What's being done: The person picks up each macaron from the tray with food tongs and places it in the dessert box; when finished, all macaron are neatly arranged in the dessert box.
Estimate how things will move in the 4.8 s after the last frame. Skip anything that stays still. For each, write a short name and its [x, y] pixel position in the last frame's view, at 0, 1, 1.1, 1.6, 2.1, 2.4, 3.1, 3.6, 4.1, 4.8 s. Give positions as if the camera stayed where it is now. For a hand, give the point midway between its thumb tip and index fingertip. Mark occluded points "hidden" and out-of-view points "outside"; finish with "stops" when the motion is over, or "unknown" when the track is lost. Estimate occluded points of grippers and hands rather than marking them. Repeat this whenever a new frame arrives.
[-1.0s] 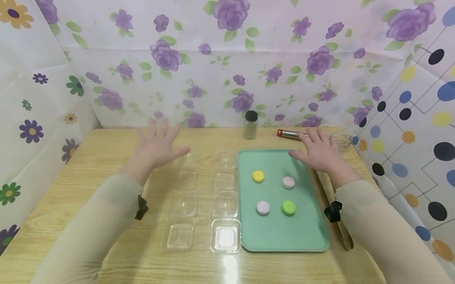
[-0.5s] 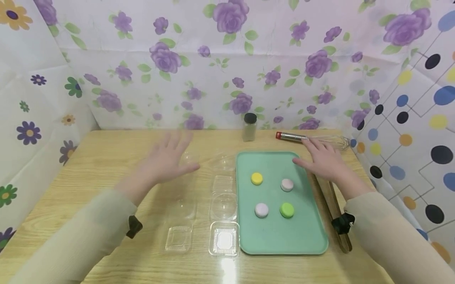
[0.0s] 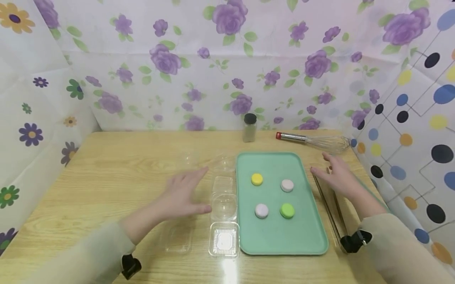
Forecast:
metal food tongs: [333, 209] [335, 210] [336, 210] [340, 204] [338, 202] [334, 204] [338, 214] [330, 212] [294, 218] [275, 225]
green macaron: [287, 211] [287, 211] [287, 211] [287, 211] [287, 211] [287, 211] [287, 210] [278, 209] [246, 223] [227, 237]
left hand: [208, 185] [220, 231] [220, 231] [220, 231] [221, 230] [220, 231] [220, 236] stops
right hand: [312, 159] [318, 179] [319, 179] [318, 178] [306, 184] [301, 198] [298, 211] [289, 211] [257, 222] [240, 233]

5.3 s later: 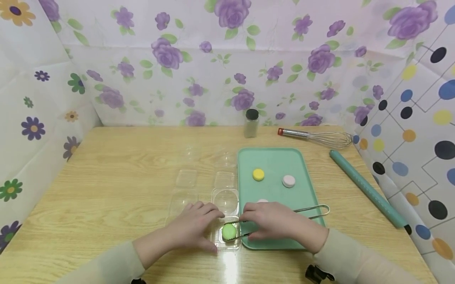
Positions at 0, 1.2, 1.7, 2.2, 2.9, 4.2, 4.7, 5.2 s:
metal food tongs: [277, 220] [283, 218] [297, 214] [308, 209] [312, 207] [268, 177] [266, 176] [266, 170]
pale pink macaron: [262, 202] [262, 202] [262, 202] [262, 202] [263, 205] [227, 173] stops
left hand: [218, 231] [218, 230] [217, 215] [215, 189] [216, 171] stops
right hand: [241, 228] [246, 225] [257, 215] [269, 208] [272, 205] [235, 175] stops

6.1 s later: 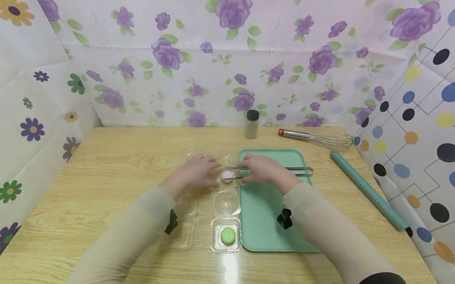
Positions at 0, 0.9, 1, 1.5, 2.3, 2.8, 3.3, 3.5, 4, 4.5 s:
metal food tongs: [269, 172] [312, 175] [318, 176] [335, 183] [337, 189] [319, 179] [280, 167] [270, 167] [248, 169] [230, 171]
pale pink macaron: [289, 182] [289, 182] [289, 182] [289, 182] [289, 182] [272, 170] [237, 163] [227, 164] [207, 168] [190, 172]
left hand: [218, 174] [187, 168] [184, 169] [178, 170] stops
right hand: [237, 174] [276, 171] [281, 171] [297, 176] [298, 185] [281, 174] [246, 166] [237, 167] [218, 169] [201, 173]

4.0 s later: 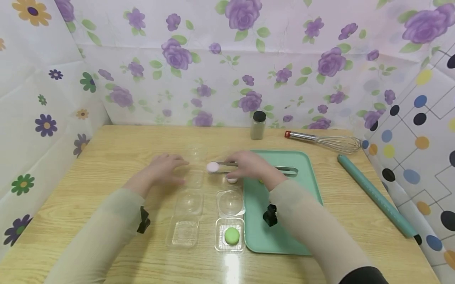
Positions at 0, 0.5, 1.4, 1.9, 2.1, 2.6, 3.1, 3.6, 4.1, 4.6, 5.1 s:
metal food tongs: [254, 170] [236, 171] [231, 172] [239, 169] [252, 169] [279, 171] [299, 176] [308, 179] [308, 181] [302, 179] [266, 188]
pale pink macaron: [213, 167] [196, 171] [193, 175] stops
yellow macaron: [264, 177] [264, 177] [264, 177] [264, 177] [264, 177] [264, 177] [264, 177] [264, 177] [264, 176] [256, 172] [220, 191]
left hand: [185, 170] [185, 171] [186, 171] [185, 170] [185, 170] [185, 175] [182, 195] [176, 222] [177, 231] stops
right hand: [223, 169] [207, 173] [204, 174] [212, 169] [222, 168] [246, 168] [265, 171] [273, 176] [273, 178] [266, 176] [233, 191]

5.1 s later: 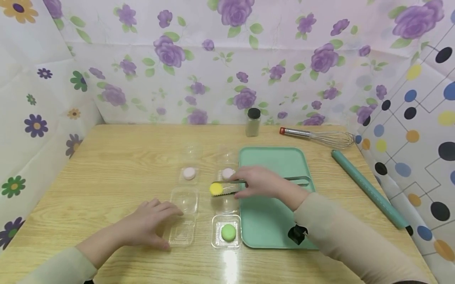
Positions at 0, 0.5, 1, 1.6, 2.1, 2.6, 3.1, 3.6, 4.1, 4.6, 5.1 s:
metal food tongs: [262, 185] [229, 204] [223, 210] [224, 211] [235, 204] [275, 189] [311, 187] [332, 189] [344, 194] [341, 199] [344, 201]
yellow macaron: [216, 189] [184, 223] [180, 230] stops
left hand: [176, 229] [176, 228] [176, 229] [176, 229] [176, 228] [178, 220] [190, 212] [194, 210] [193, 210] [193, 209] [201, 200]
right hand: [229, 188] [199, 216] [194, 222] [195, 223] [204, 212] [240, 186] [277, 174] [305, 167] [318, 170] [316, 174] [313, 169]

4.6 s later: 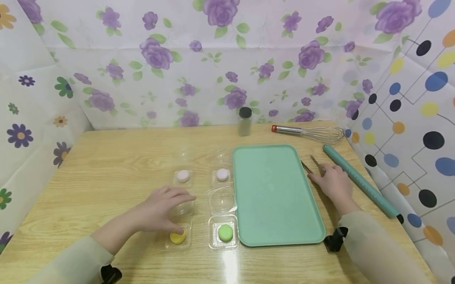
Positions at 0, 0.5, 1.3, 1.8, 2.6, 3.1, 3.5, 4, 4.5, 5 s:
clear domed plastic lid: [223, 200] [223, 200] [223, 200] [223, 200] [220, 192] [220, 192] [222, 191] [222, 190] [223, 191] [221, 196]
left hand: [189, 212] [196, 202] [205, 198] [209, 199] [210, 190] [211, 192] [212, 190] [210, 189] [211, 191] [210, 194]
right hand: [309, 169] [306, 165] [238, 192] [230, 199] [229, 192] [226, 189] [226, 189] [227, 182] [225, 182] [227, 191]

